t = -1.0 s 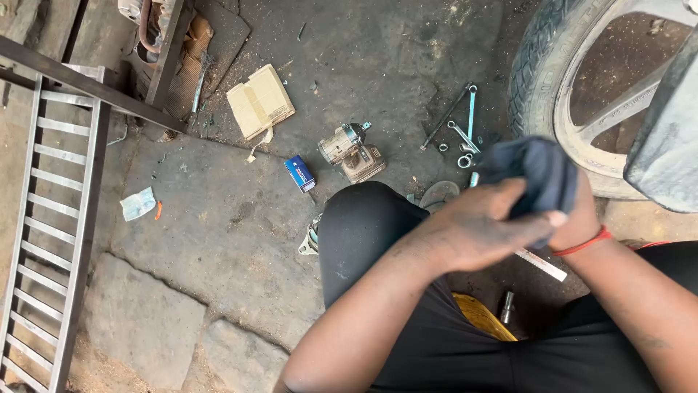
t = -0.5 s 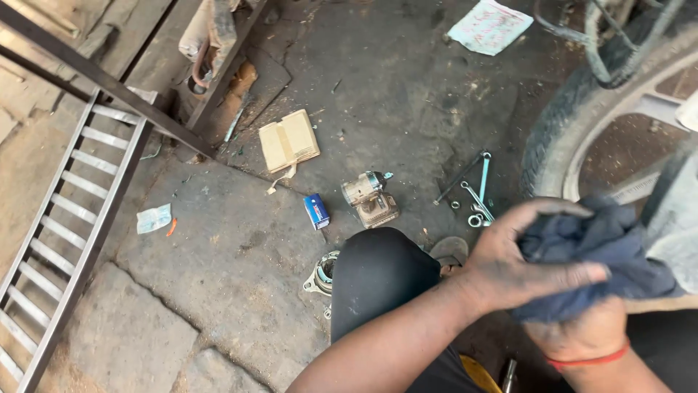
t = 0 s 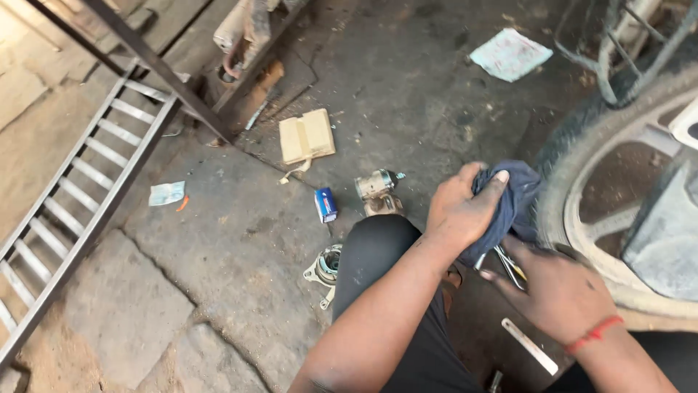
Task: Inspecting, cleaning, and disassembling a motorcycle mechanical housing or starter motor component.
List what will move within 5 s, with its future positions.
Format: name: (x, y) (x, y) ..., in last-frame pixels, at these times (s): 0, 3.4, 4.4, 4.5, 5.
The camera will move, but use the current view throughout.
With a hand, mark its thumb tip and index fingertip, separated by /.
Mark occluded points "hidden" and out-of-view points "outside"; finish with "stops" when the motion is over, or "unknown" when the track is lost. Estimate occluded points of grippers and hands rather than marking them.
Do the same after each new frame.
dark blue cloth rag: (508, 205) (424, 234) stops
round metal housing with lever arm: (326, 267) (340, 233) (338, 231) (338, 230) (341, 191)
flat metal saw blade: (530, 346) hidden hidden hidden (565, 248)
left hand: (506, 183)/(493, 180) (345, 255)/(333, 224) (330, 236)/(319, 220) (331, 235)/(320, 218) (339, 205)/(332, 198)
right hand: (486, 276)/(508, 241) (565, 291)/(571, 291) (521, 324)/(530, 323) (512, 322)/(523, 324) (565, 303)/(570, 296)

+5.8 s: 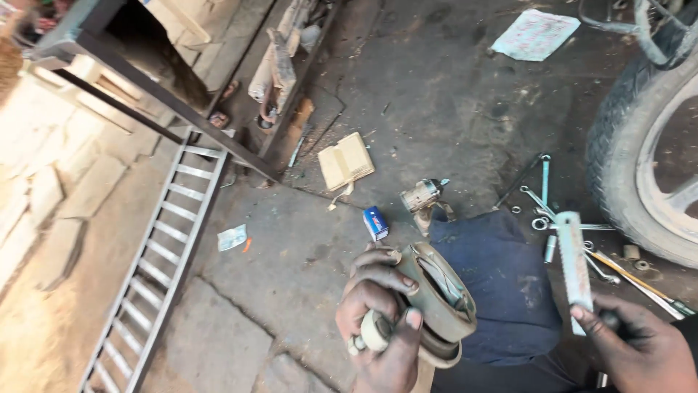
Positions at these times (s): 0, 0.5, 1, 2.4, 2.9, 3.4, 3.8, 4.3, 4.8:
round metal housing with lever arm: (428, 306) (462, 320) (524, 309) (527, 284) (524, 228) (484, 221) (498, 237) (506, 241) (486, 243)
flat metal saw blade: (574, 267) (524, 370) hidden (549, 255) hidden hidden hidden hidden hidden
left hand: (421, 312)/(394, 323) (454, 317)/(424, 325) (537, 290)/(495, 296) (531, 208)/(525, 217) (498, 207)/(495, 190) (484, 152)/(481, 152) (509, 154)/(511, 158) (500, 152)/(500, 160) (475, 153)/(476, 158)
right hand: (569, 319)/(577, 307) (626, 370)/(630, 343) unknown

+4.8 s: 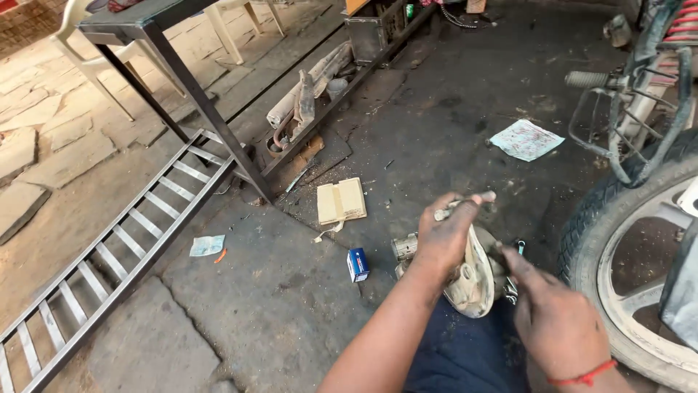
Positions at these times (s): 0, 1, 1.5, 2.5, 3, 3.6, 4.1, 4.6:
round metal housing with lever arm: (474, 273) (486, 259) (488, 251) (493, 273) (486, 273) (481, 294) stops
flat metal saw blade: hidden hidden (516, 220) (521, 242) (519, 269) (563, 277) (548, 308) (510, 277)
left hand: (480, 195)/(479, 200) (477, 187)/(478, 195) (482, 185)/(484, 190) (500, 199)/(496, 207) (504, 202)/(506, 204) (509, 267)/(502, 258) (494, 290)/(516, 229) (494, 284)/(524, 235)
right hand: (523, 290)/(502, 248) (528, 259)/(511, 224) (530, 244)/(527, 216) (536, 263)/(527, 226) (540, 286)/(525, 248) (553, 251)/(539, 242) (511, 259)/(507, 249) (515, 295)/(517, 258)

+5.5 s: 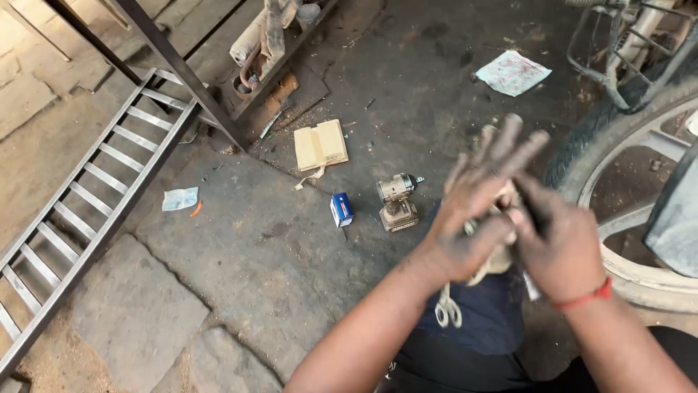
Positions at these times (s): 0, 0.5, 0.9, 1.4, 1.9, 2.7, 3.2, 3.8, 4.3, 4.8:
round metal housing with lever arm: (493, 246) (490, 243) (485, 243) (470, 254) (486, 239) (482, 232) (485, 228) (488, 259) (501, 289) (504, 301)
flat metal saw blade: (529, 278) (525, 284) (527, 263) (505, 250) (516, 197) (534, 259) hidden hidden hidden hidden
left hand: (518, 218)/(530, 152) (499, 187)/(503, 120) (494, 187)/(493, 115) (483, 179)/(486, 117) (493, 180)/(510, 133) (497, 172)/(507, 116) (497, 159)/(518, 118) (503, 264)/(523, 205) (539, 307)/(558, 234) (544, 326)/(567, 259)
right hand: (510, 220)/(512, 194) (506, 224)/(511, 187) (503, 204)/(503, 168) (498, 241)/(503, 205) (503, 211)/(511, 176) (533, 215)/(536, 191) (536, 213)/(513, 181) (525, 254)/(516, 221) (527, 292)/(523, 248) (521, 313)/(523, 273)

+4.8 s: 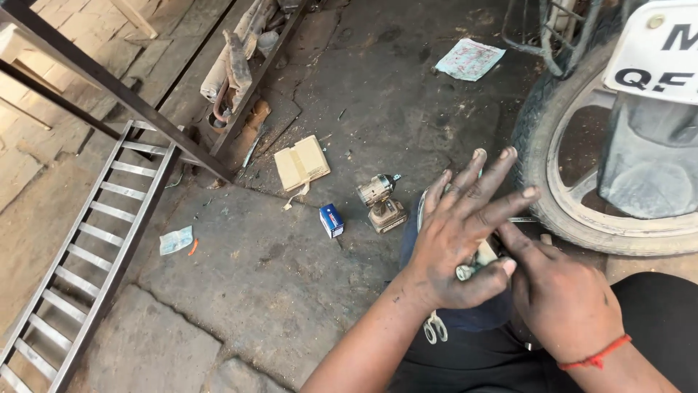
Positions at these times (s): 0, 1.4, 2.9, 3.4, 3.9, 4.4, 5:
round metal housing with lever arm: (483, 255) (480, 227) (492, 234) (485, 232) (482, 243) (485, 236) (495, 239)
left hand: (522, 269)/(530, 202) (517, 250)/(501, 172) (500, 178)/(510, 186) (486, 167)/(510, 164) (504, 183)/(508, 197) (496, 177)/(504, 185) (496, 181)/(514, 180)
right hand: (509, 266)/(502, 229) (508, 246)/(487, 195) (513, 198)/(506, 182) (515, 216)/(504, 191) (516, 207)/(512, 191) (513, 211)/(502, 175) (520, 210)/(510, 181)

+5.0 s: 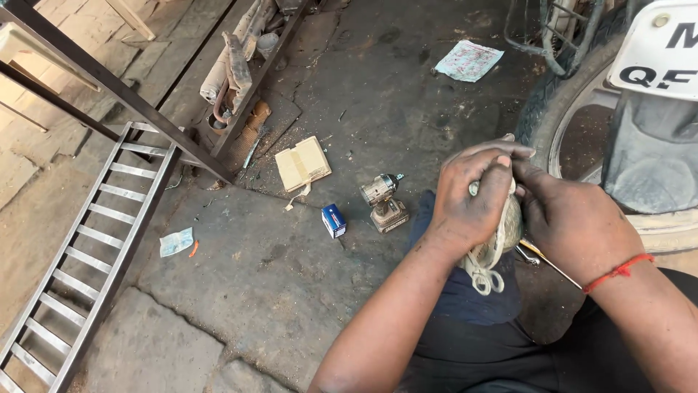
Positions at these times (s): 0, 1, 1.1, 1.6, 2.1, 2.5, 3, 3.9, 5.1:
round metal housing with lever arm: (503, 227) (481, 209) (477, 201) (475, 201) (477, 203) (482, 203) (480, 218) (475, 207) (453, 165)
flat metal saw blade: hidden hidden hidden (524, 228) (517, 219) (524, 228) (534, 239) hidden hidden
left hand: (505, 168)/(522, 168) (470, 125)/(499, 130) (466, 126)/(494, 131) (469, 120)/(494, 127) (471, 127)/(491, 135) (474, 128)/(496, 129) (478, 149)/(503, 144) (466, 135)/(493, 133) (424, 133)/(450, 163)
right hand: (527, 199)/(516, 170) (520, 219)/(503, 180) (521, 218)/(510, 172) (502, 187)/(503, 160) (493, 183)/(500, 153) (497, 178)/(502, 148) (496, 200)/(494, 168) (519, 228)/(496, 195) unknown

